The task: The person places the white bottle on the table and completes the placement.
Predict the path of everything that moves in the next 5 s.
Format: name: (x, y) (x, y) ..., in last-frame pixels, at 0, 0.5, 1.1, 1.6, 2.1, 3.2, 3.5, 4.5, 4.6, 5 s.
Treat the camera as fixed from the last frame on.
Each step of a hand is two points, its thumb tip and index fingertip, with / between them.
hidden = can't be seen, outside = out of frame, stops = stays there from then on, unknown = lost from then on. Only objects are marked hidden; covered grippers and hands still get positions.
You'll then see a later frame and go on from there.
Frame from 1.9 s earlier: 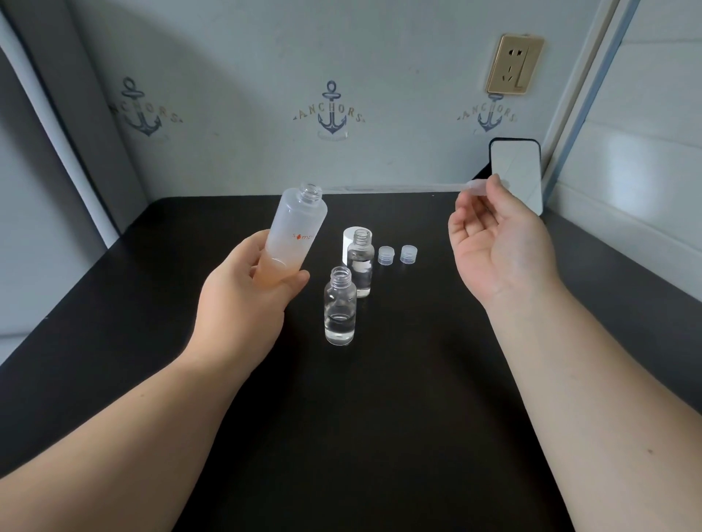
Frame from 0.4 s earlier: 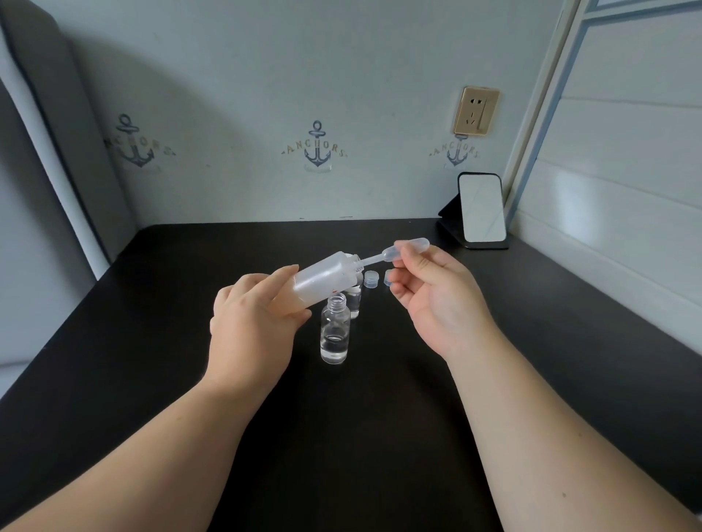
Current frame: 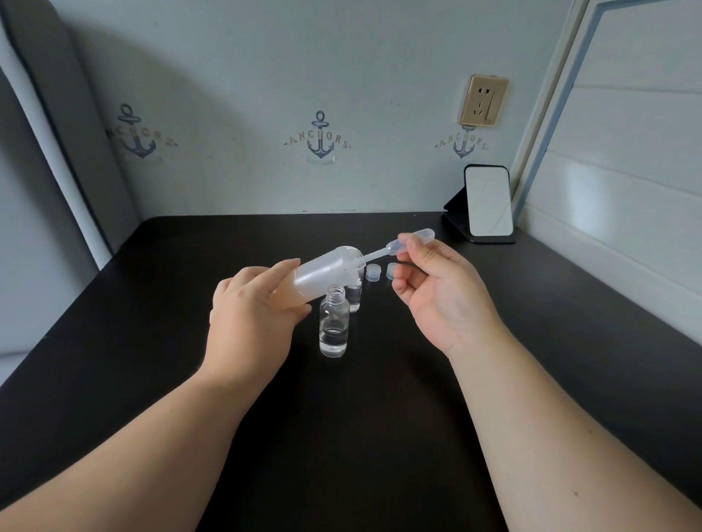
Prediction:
tall frosted white and orange bottle: (314, 279) (308, 277) (285, 255) (279, 265) stops
translucent plastic pipette: (372, 256) (391, 247) (414, 247) (417, 262) (416, 263) (417, 263) (417, 262) (418, 264) (415, 260) (409, 254)
left hand: (301, 304)/(294, 256) (296, 302)/(288, 256) (295, 284)/(286, 266) (302, 281)/(274, 256) (276, 284)/(284, 281) (333, 335)/(338, 305) (332, 336)/(337, 303) (334, 330)/(336, 309) (334, 330)/(334, 308) (345, 331)/(339, 309)
right hand: (404, 243)/(395, 243) (430, 232)/(422, 236) (469, 239)/(465, 243) (469, 241)/(468, 250) (469, 238)/(471, 246) (467, 234)/(466, 238) (465, 235)/(463, 239) (466, 242)/(464, 240) (467, 244)/(464, 241) (462, 239)/(463, 242)

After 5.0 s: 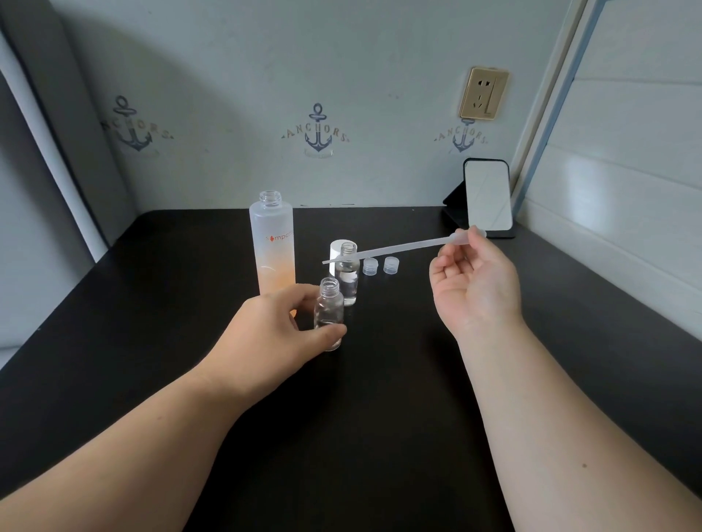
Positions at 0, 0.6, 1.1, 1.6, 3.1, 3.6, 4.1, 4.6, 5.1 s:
tall frosted white and orange bottle: (274, 256) (274, 256) (282, 250) (288, 254) (305, 273) (299, 272) (290, 262) (269, 246) (270, 257)
translucent plastic pipette: (406, 247) (402, 244) (402, 216) (404, 224) (377, 244) (400, 239) (410, 236) (410, 245) (410, 257)
left hand: (340, 323)/(334, 302) (295, 271)/(249, 235) (296, 275)/(285, 254) (292, 278)/(285, 250) (294, 294)/(285, 252) (291, 293)/(278, 251) (286, 285)/(269, 247) (283, 269)/(259, 248) (288, 266)/(250, 241)
right hand: (459, 231)/(461, 235) (456, 233)/(453, 237) (460, 225)/(448, 227) (461, 224)/(455, 228) (411, 231)/(404, 233) (454, 225)/(443, 230) (467, 233)/(457, 239) (473, 234)/(463, 244) (471, 234)/(464, 246)

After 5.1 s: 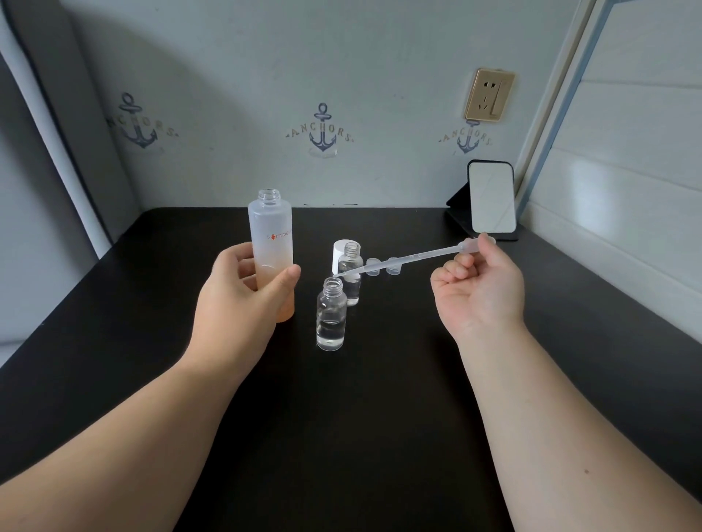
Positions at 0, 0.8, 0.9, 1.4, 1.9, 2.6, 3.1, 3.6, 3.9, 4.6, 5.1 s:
tall frosted white and orange bottle: (273, 256) (273, 254) (273, 254) (273, 254) (273, 254) (273, 254) (273, 254) (273, 254) (276, 255) (290, 256) (295, 263)
translucent plastic pipette: (414, 258) (418, 256) (417, 256) (416, 258) (416, 258) (415, 252) (412, 238) (403, 235) (403, 228) (407, 224) (411, 233)
left hand: (291, 265)/(253, 239) (347, 323)/(335, 292) (342, 319)/(338, 290) (340, 323)/(337, 283) (338, 324)/(337, 289) (333, 320)/(328, 278) (346, 324)/(331, 299) (281, 268)/(244, 232) (297, 274)/(275, 253) (296, 282)/(290, 253) (289, 289)/(288, 255)
right hand: (475, 236)/(468, 247) (476, 234)/(471, 246) (477, 234)/(472, 246) (475, 231)/(470, 242) (472, 229)/(471, 241) (474, 225)/(462, 234) (472, 227)/(465, 234) (459, 235)/(452, 232) (457, 235)/(449, 230) (463, 227)/(453, 220) (468, 230)/(464, 217)

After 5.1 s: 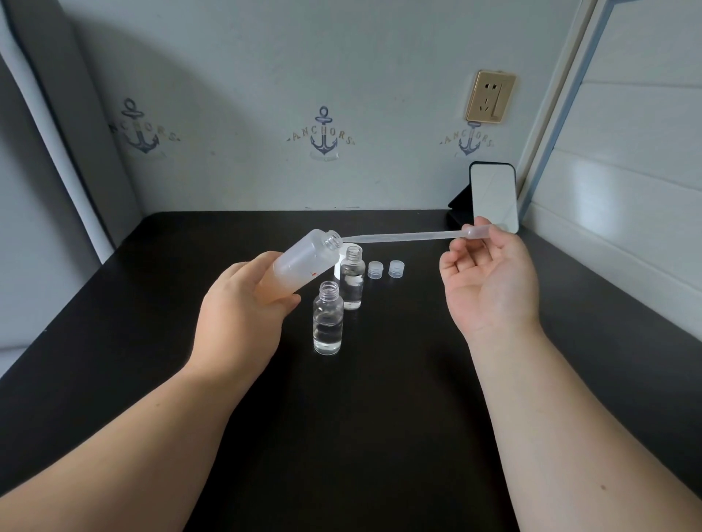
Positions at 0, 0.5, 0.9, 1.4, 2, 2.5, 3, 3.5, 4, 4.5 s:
tall frosted white and orange bottle: (297, 268) (306, 277) (308, 276) (312, 279) (310, 279) (299, 273) (286, 260) (269, 256) stops
translucent plastic pipette: (414, 236) (419, 244) (402, 242) (383, 254) (366, 258) (400, 240) (412, 231) (412, 243) (412, 259) (414, 258)
left hand: (291, 293)/(289, 259) (294, 303)/(296, 264) (295, 300)/(292, 259) (299, 302)/(295, 260) (301, 301)/(295, 259) (289, 297)/(279, 255) (284, 284)/(276, 254) (292, 273)/(267, 258) (266, 279)/(248, 246) (321, 306)/(321, 293)
right hand: (470, 233)/(466, 219) (473, 223)/(458, 220) (452, 225)/(443, 219) (421, 236)/(418, 237) (404, 240)/(397, 239) (450, 228)/(444, 225) (475, 230)/(468, 229) (473, 234)/(469, 235) stops

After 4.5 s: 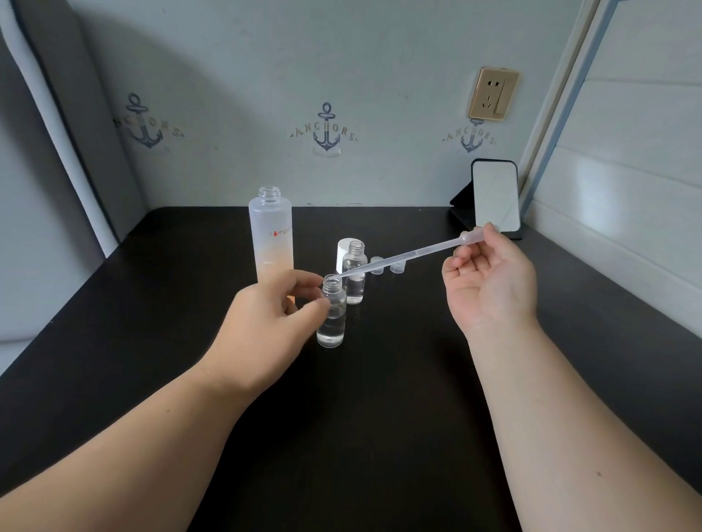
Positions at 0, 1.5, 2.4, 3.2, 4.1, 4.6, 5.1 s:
tall frosted white and orange bottle: (273, 251) (273, 251) (273, 251) (273, 251) (288, 254) (300, 267) (310, 273)
translucent plastic pipette: (416, 253) (418, 253) (415, 243) (400, 223) (413, 224) (410, 235) (374, 251)
left hand: (323, 299)/(324, 286) (343, 316)/(346, 293) (350, 324)/(328, 310) (297, 267)/(270, 248) (289, 277)/(284, 249) (292, 290)/(291, 254) (299, 296)/(298, 256)
right hand: (476, 230)/(469, 232) (470, 227)/(466, 229) (475, 228)/(468, 232) (462, 227)/(455, 227) (476, 219)/(466, 224) (458, 225)/(461, 224) (413, 234)/(409, 235)

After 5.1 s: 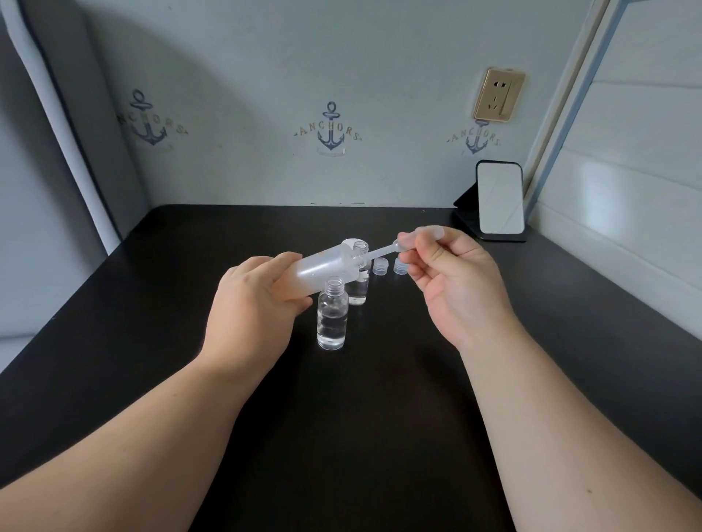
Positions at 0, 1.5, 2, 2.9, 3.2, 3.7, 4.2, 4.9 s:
tall frosted white and orange bottle: (314, 273) (278, 243) (271, 251) stops
translucent plastic pipette: (380, 252) (415, 234) (419, 257) (419, 255) (420, 254) (420, 254) stops
left hand: (302, 296)/(302, 256) (288, 269)/(279, 255) (296, 265)/(264, 244) (344, 313)/(339, 295) (347, 322)/(338, 308) (342, 323)/(346, 303) (344, 322)/(347, 297) (344, 323)/(335, 310)
right hand: (419, 235)/(414, 237) (481, 232)/(470, 234) (480, 236)/(473, 243) (479, 232)/(473, 240) (481, 228)/(476, 235) (478, 227)/(480, 228) stops

